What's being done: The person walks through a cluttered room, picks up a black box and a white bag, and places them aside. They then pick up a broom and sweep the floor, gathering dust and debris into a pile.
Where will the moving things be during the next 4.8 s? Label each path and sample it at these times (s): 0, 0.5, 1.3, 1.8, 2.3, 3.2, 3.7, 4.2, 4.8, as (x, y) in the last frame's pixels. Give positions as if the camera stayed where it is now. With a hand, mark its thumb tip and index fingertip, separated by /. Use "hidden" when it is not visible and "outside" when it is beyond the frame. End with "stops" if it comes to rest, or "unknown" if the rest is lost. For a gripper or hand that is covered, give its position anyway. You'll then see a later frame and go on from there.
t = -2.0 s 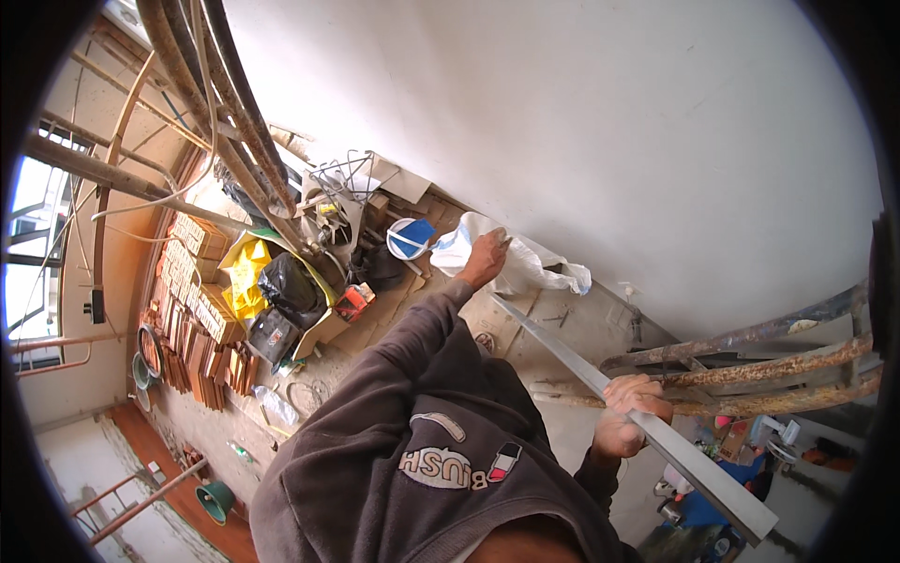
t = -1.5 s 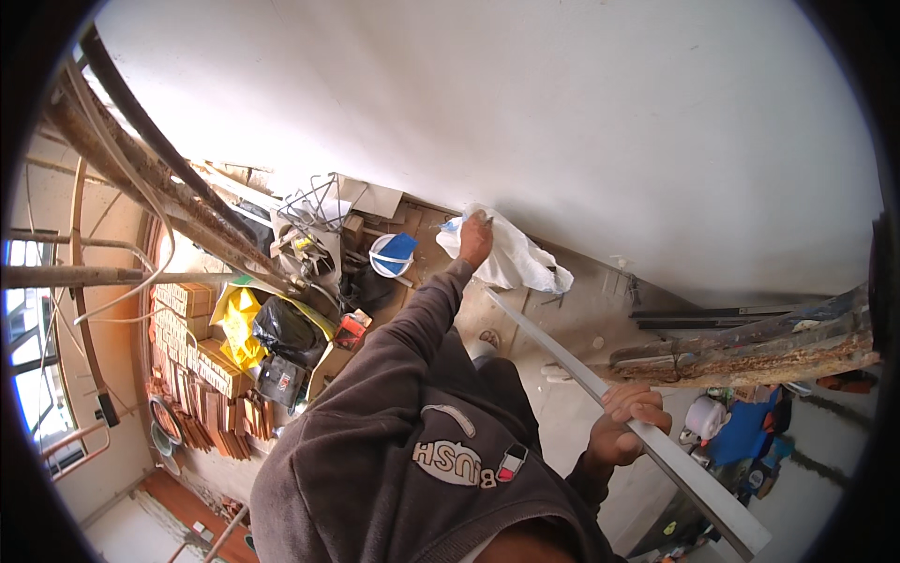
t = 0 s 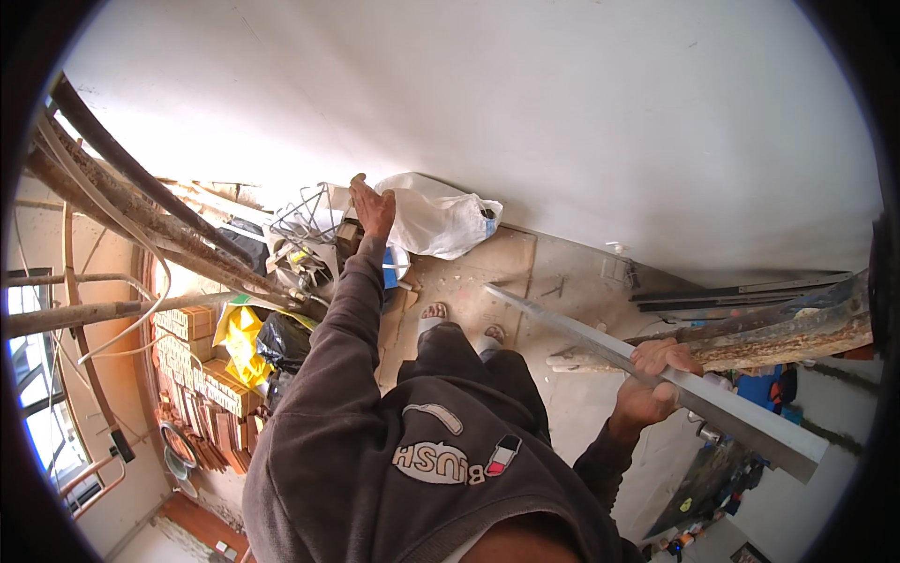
long aluminium straightedge: (654, 369) (687, 322) (457, 278) (369, 262) (348, 249) (284, 233) (273, 235) (260, 218) (284, 240)
left hand: (386, 192)/(363, 177) (498, 304)/(493, 260) (424, 282)/(421, 231) (357, 249)/(362, 230) (371, 253)/(389, 257) (334, 248)/(340, 248) (343, 266)/(350, 274) (315, 255)/(309, 242) (321, 261)/(316, 262)
right hand: (671, 392)/(675, 358) (712, 331)/(711, 283) (823, 331)/(805, 257) (606, 313)/(604, 292) (507, 301)/(493, 299) (545, 369)/(542, 366) (538, 406)/(537, 404) (538, 408)/(537, 404) (521, 432)/(520, 427)

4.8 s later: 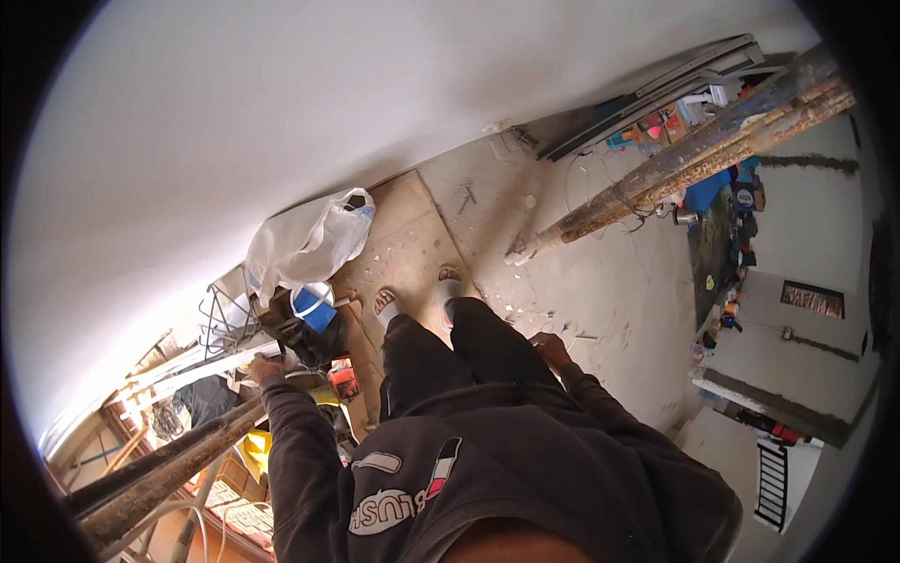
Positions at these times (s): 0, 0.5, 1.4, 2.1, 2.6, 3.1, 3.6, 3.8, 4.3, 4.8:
left hand: (264, 352)/(262, 355) (276, 347)/(278, 344) (380, 331)/(378, 327) (438, 306)/(431, 305) (512, 314)/(504, 310) (557, 283)/(548, 281) (591, 244)/(582, 242) (582, 251)/(575, 251) (596, 298)/(589, 298) (590, 284)/(577, 281)
right hand: (534, 349)/(529, 345) (530, 345)/(524, 341) (536, 395)/(532, 389) (501, 423)/(500, 420) (549, 415)/(548, 408) (569, 399)/(566, 394) (609, 352)/(606, 351) (622, 337)/(618, 335) (662, 283)/(658, 279) (645, 243)/(641, 239)

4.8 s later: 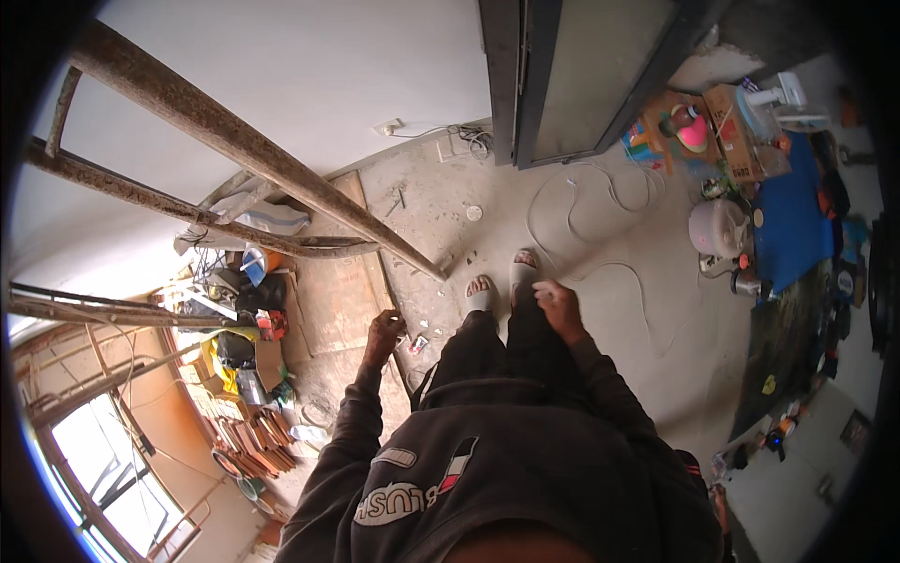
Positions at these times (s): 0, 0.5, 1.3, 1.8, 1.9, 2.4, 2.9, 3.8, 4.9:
left hand: (404, 321)/(402, 313) (435, 316)/(433, 312) (477, 285)/(466, 267) (472, 283)/(460, 266) (471, 279)/(460, 262) (468, 264)/(457, 251) (462, 256)/(450, 247) (468, 258)/(459, 249) (473, 273)/(464, 266)
right hand: (544, 297)/(542, 289) (535, 290)/(529, 282) (521, 283)/(516, 277) (489, 191)/(483, 177) (483, 180)/(477, 166) (467, 157)/(463, 143) (459, 149)/(457, 141) (458, 115)/(457, 115) (530, 256)/(528, 253)

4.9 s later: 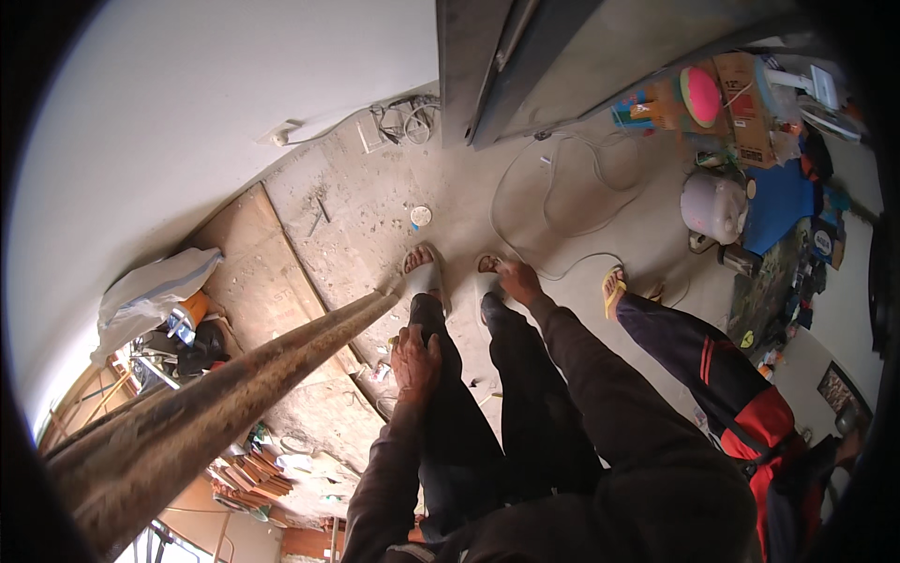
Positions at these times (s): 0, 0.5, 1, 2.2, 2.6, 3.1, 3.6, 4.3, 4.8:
left hand: (435, 339)/(422, 329) (412, 388)/(402, 377) (431, 454)/(429, 447) (492, 482)/(495, 472) (502, 470)/(505, 460) (510, 483)/(513, 473) (507, 509)/(508, 502) (526, 492)/(528, 484) (489, 489)/(491, 478)
right hand: (503, 277)/(499, 271) (574, 328)/(567, 321) (582, 315)/(573, 307) (494, 318)/(484, 308) (473, 289)/(463, 281) (426, 357)/(417, 348) (419, 416)/(414, 411) (387, 428)/(385, 421) (341, 411)/(341, 400)

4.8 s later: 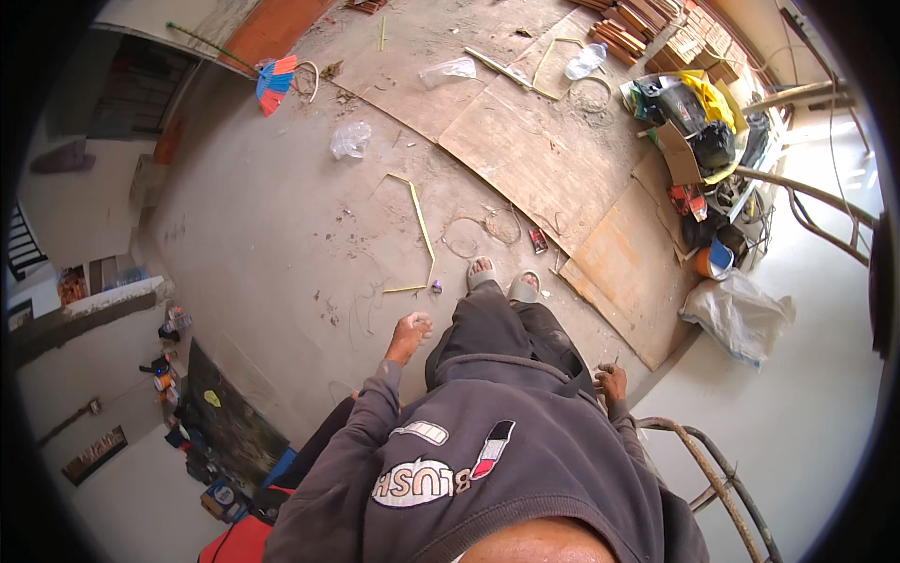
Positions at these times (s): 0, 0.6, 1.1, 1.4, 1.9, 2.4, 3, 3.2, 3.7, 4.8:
left hand: (428, 321)/(427, 318) (364, 340)/(365, 338) (377, 287)/(377, 285) (406, 281)/(404, 281) (475, 209)/(474, 213) (396, 134)/(396, 143) (394, 138)/(400, 147) (406, 145)/(410, 150) (345, 114)/(351, 118) (302, 169)/(309, 174)
right hand: (601, 375)/(599, 368) (578, 329)/(582, 325) (583, 322)/(587, 321) (615, 266)/(613, 264) (662, 139)/(657, 136) (608, 114)/(600, 114) (541, 42)/(538, 46) (525, 42)/(525, 44) outside (189, 33)/(194, 30)

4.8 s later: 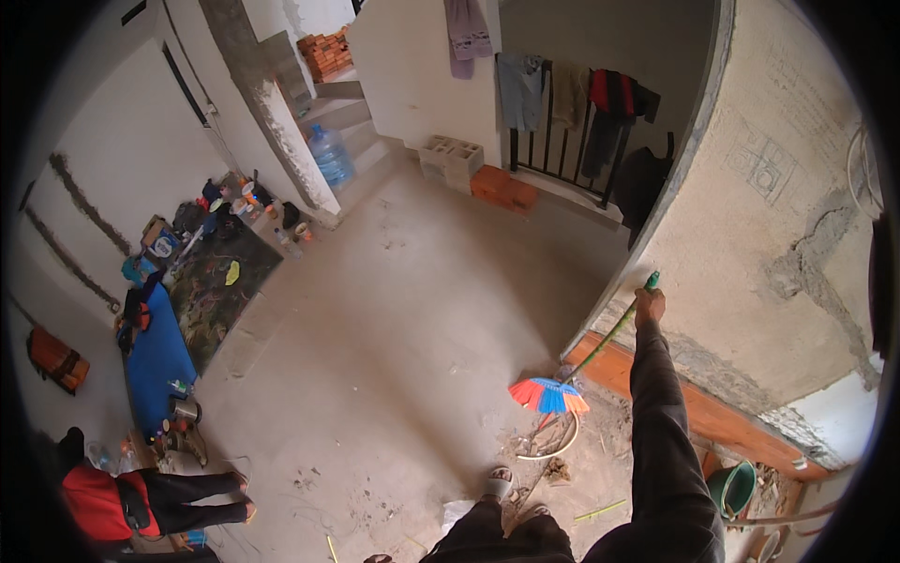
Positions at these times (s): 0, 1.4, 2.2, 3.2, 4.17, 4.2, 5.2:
red and blue broom with green handle: (551, 393) (582, 462) (577, 451) (540, 450) outside outside (598, 560)
left hand: (392, 556)/(392, 553) (417, 476)/(415, 476) (418, 459)/(416, 459) (435, 457)/(432, 455) (472, 479)/(467, 475) (478, 484)/(473, 479) (611, 459)/(609, 455)
right hand: (638, 289)/(644, 292) outside outside outside outside outside outside

